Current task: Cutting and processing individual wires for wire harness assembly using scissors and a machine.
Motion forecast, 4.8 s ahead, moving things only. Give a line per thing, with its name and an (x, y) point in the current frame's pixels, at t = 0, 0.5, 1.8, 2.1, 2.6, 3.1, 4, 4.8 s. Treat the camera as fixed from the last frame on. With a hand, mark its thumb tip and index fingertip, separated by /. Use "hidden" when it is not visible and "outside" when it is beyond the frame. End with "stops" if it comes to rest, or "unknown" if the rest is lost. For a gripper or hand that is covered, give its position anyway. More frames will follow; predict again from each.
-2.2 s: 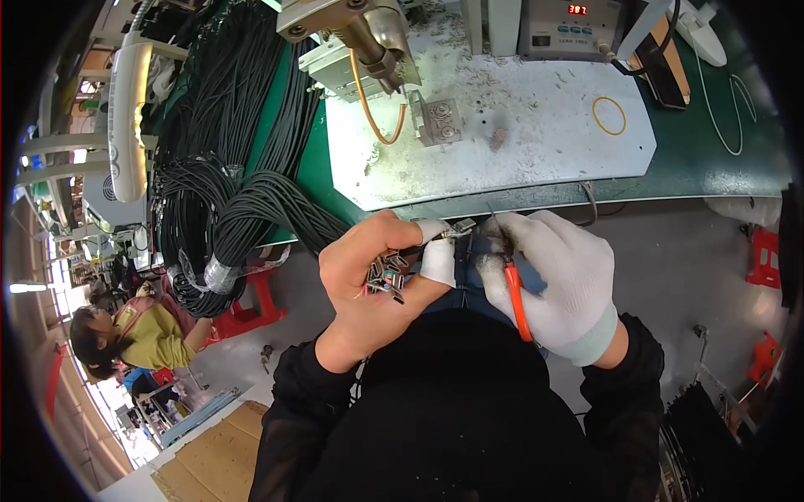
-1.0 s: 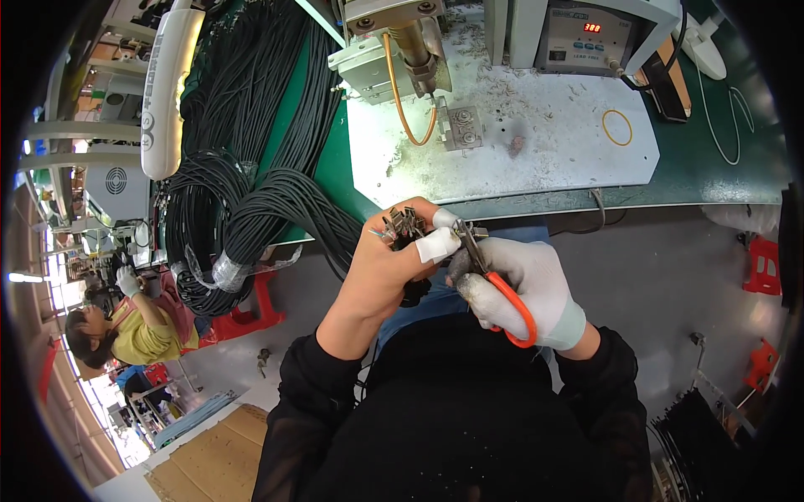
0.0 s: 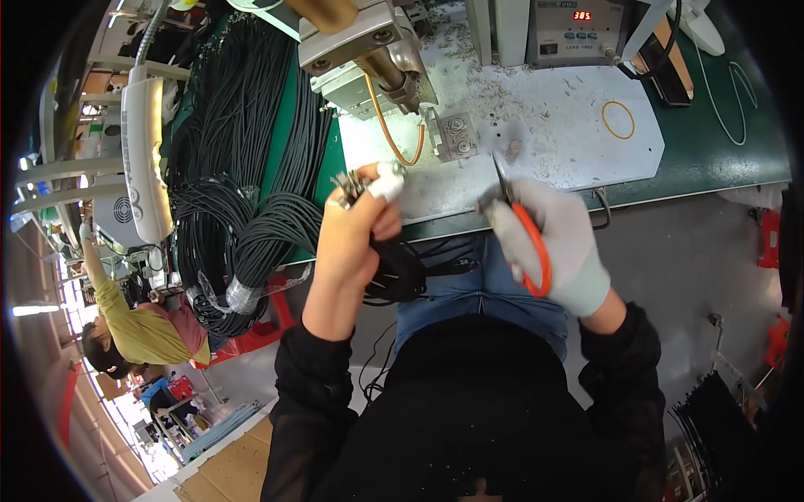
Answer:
orange-handled scissors: (523, 223) (475, 128) (472, 127) (592, 206) (504, 264) (538, 253) (510, 274) (505, 292)
bundle of black cables: (289, 220) (289, 210) (283, 212) (274, 220) (279, 228) (280, 231) (277, 235) (285, 232)
left hand: (399, 184)/(394, 176) (411, 142)/(401, 142) (403, 155)/(401, 143) (385, 198)/(381, 173) (462, 272)/(464, 206) (465, 283)/(477, 239) (441, 264)/(429, 251) (453, 261)/(448, 230)
right hand: (493, 210)/(491, 224) (440, 124)/(465, 147) (440, 126)/(455, 144) (574, 187)/(573, 190) (480, 261)/(491, 241) (512, 237)/(516, 231) (490, 268)/(489, 231) (484, 281)/(484, 255)

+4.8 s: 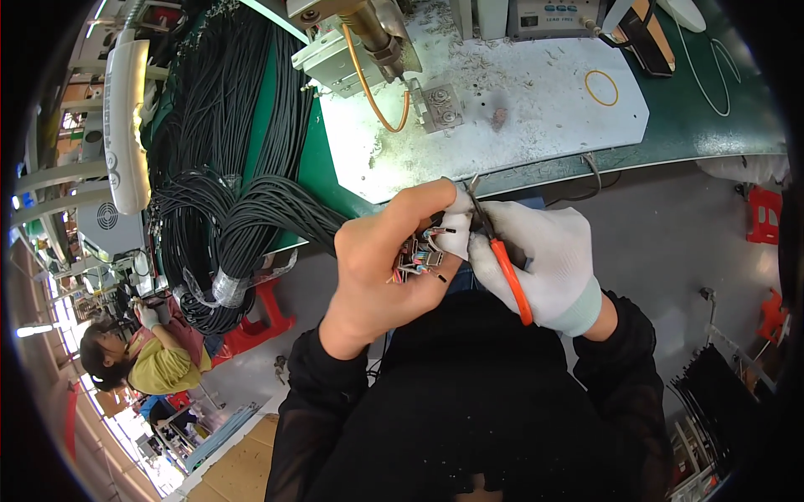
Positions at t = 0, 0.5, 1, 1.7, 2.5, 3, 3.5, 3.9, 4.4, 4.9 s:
orange-handled scissors: (501, 255) (495, 254) (491, 250) (487, 251) (482, 241) (504, 199) (459, 99) (460, 100) (460, 100) (608, 173)
bundle of black cables: (273, 203) (270, 203) (270, 205) (268, 204) (269, 205) (271, 198) (274, 187) (273, 193) (272, 192) (265, 195)
left hand: (445, 225)/(440, 191) (437, 224)/(432, 193) (447, 208)/(435, 187) (434, 198)/(429, 180) (445, 197)/(434, 188) (400, 176)/(397, 168) (394, 119)/(393, 115) (395, 132)/(393, 120) (395, 126)/(393, 111) (356, 165)/(365, 153)
right hand: (479, 246)/(477, 219) (465, 253)/(461, 230) (468, 240)/(470, 218) (467, 238)/(465, 209) (460, 224)/(462, 201) (478, 177)/(478, 187) (423, 91)/(449, 114) (423, 96)/(449, 116) (424, 96)/(444, 116) (588, 155)/(589, 164)

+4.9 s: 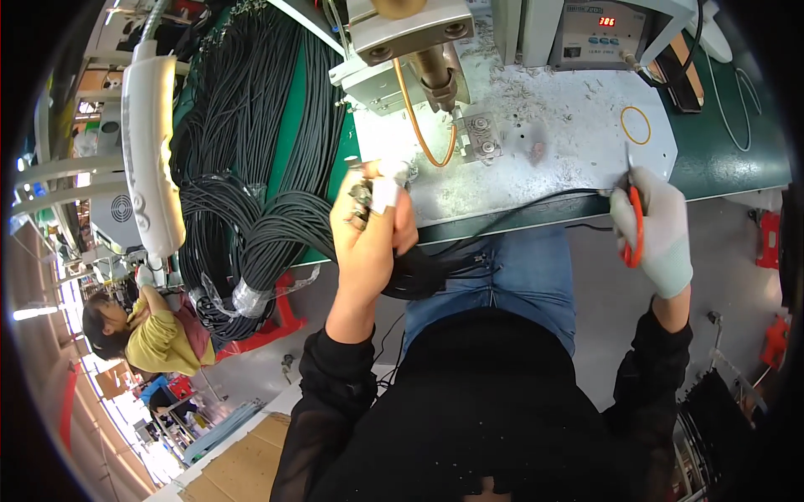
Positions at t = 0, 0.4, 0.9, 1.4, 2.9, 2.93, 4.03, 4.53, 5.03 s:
orange-handled scissors: (633, 211) (550, 239) (563, 291) (524, 259) (547, 206) (542, 189) (490, 126) (500, 128) (556, 200)
bundle of black cables: (295, 218) (309, 229) (301, 226) (302, 228) (296, 219) (294, 218) (288, 208) (292, 207) (282, 237)
left hand: (390, 193)/(400, 180) (491, 264)/(502, 232) (496, 303)/(520, 300) (475, 239)/(467, 229) (417, 177)/(415, 177) (415, 168)/(414, 168) (433, 147)/(423, 143) (439, 158)/(428, 136) (461, 202)/(469, 175)
right hand: (616, 192)/(615, 200) (512, 236)/(530, 240) (540, 282)/(541, 309) (526, 243)/(530, 221) (510, 193)/(511, 213) (505, 177)/(509, 199) (462, 123)/(478, 146) (468, 126)/(483, 147) (538, 170)/(530, 173)

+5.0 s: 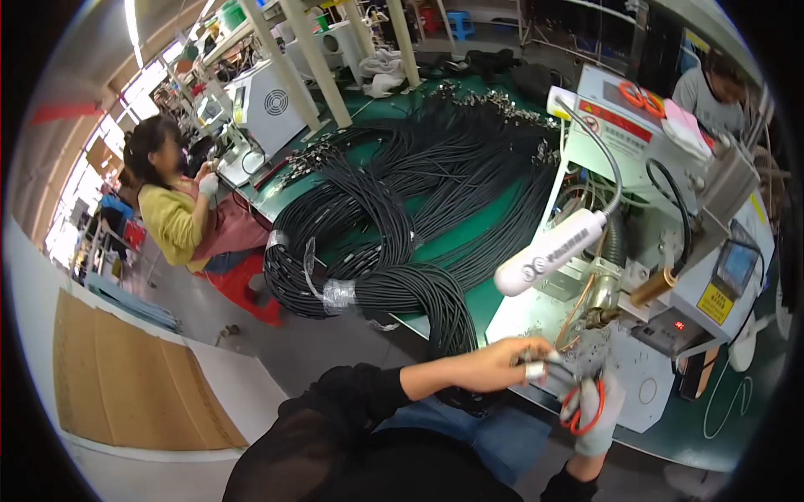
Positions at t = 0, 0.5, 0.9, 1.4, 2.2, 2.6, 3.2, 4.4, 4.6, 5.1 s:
orange-handled scissors: (585, 402) (586, 463) (587, 453) (559, 463) (561, 430) (551, 442) (538, 416) (539, 436) stops
bundle of black cables: (415, 289) (424, 285) (424, 297) (459, 307) (482, 320) (473, 312) (476, 312) (483, 316) stops
left hand: (542, 369)/(555, 358) (526, 453)/(552, 442) (529, 393)/(545, 380) (527, 345)/(545, 362) (529, 416)/(537, 407) (509, 428)/(525, 431) (531, 386)/(535, 376) (536, 396)/(546, 385) (536, 390)/(546, 376) (532, 396)/(545, 381)
right hand: (590, 380)/(582, 379) (599, 441)/(592, 436) (588, 436)/(595, 431) (560, 449)/(569, 440) (559, 415)/(556, 413) (534, 438)/(532, 431) (547, 406)/(560, 388) (532, 425)/(546, 410) (525, 421)/(535, 412) (530, 416)/(542, 403)

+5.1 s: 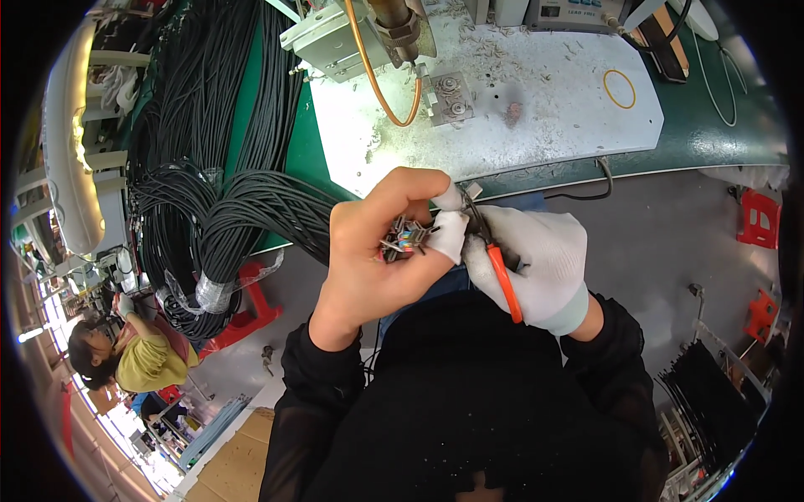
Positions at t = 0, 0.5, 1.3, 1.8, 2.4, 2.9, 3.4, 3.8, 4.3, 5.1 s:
orange-handled scissors: (496, 259) (496, 254) (518, 258) (493, 249) (535, 143) (476, 90) (476, 86) (475, 84) (601, 170) (549, 216)
bundle of black cables: (264, 201) (263, 200) (267, 202) (264, 201) (257, 198) (255, 182) (258, 179) (260, 179) (252, 192) (266, 204)
left hand: (448, 217)/(440, 187) (445, 219)/(432, 190) (453, 219)/(444, 195) (448, 202)/(428, 191) (394, 140)/(383, 129) (395, 111)/(397, 94) (395, 117)/(394, 98) (392, 119)/(389, 103) (392, 177)/(394, 155) (478, 236)/(485, 217)
right hand: (470, 244)/(471, 213) (463, 246)/(464, 222) (489, 266)/(491, 247) (470, 226)/(479, 200) (496, 125)/(499, 148) (433, 80)/(455, 105) (437, 93)/(461, 107) (436, 91)/(458, 104) (564, 148)/(570, 156) (510, 206)/(513, 222)

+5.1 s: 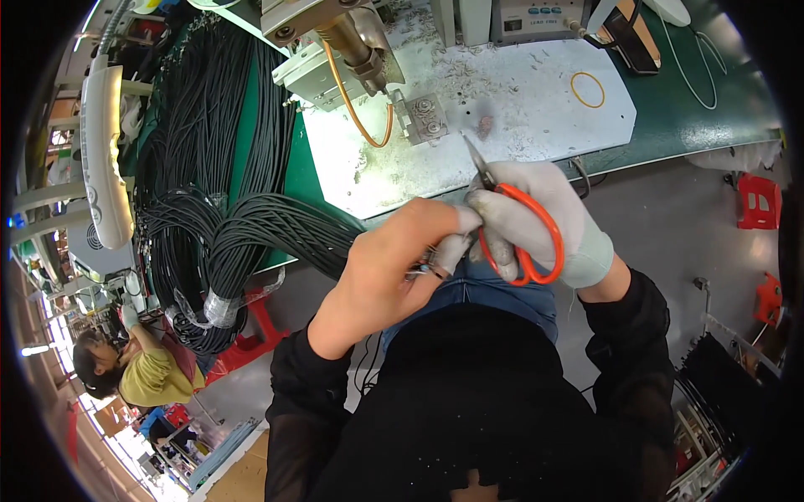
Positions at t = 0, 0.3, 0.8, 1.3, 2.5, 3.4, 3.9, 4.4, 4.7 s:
orange-handled scissors: (518, 218) (520, 244) (488, 238) (462, 244) (451, 232) (446, 111) (444, 110) (448, 108) (486, 136)
bundle of black cables: (268, 222) (259, 224) (255, 225) (237, 239) (249, 225) (249, 218) (251, 200) (251, 211) (248, 221)
left hand: (455, 243)/(459, 224) (448, 248)/(460, 238) (439, 244)/(432, 227) (414, 227)/(400, 213) (416, 215)/(396, 204) (379, 126)/(371, 131) (383, 129)/(376, 129) (385, 130)/(379, 126) (366, 140)/(371, 132)
right hand: (479, 212)/(486, 228) (479, 221)/(483, 251) (456, 237)/(464, 233) (466, 234)/(451, 202) (452, 223)/(438, 182) (415, 106)/(435, 127) (411, 111)/(428, 127) (412, 109)/(433, 125) (457, 124)/(469, 137)

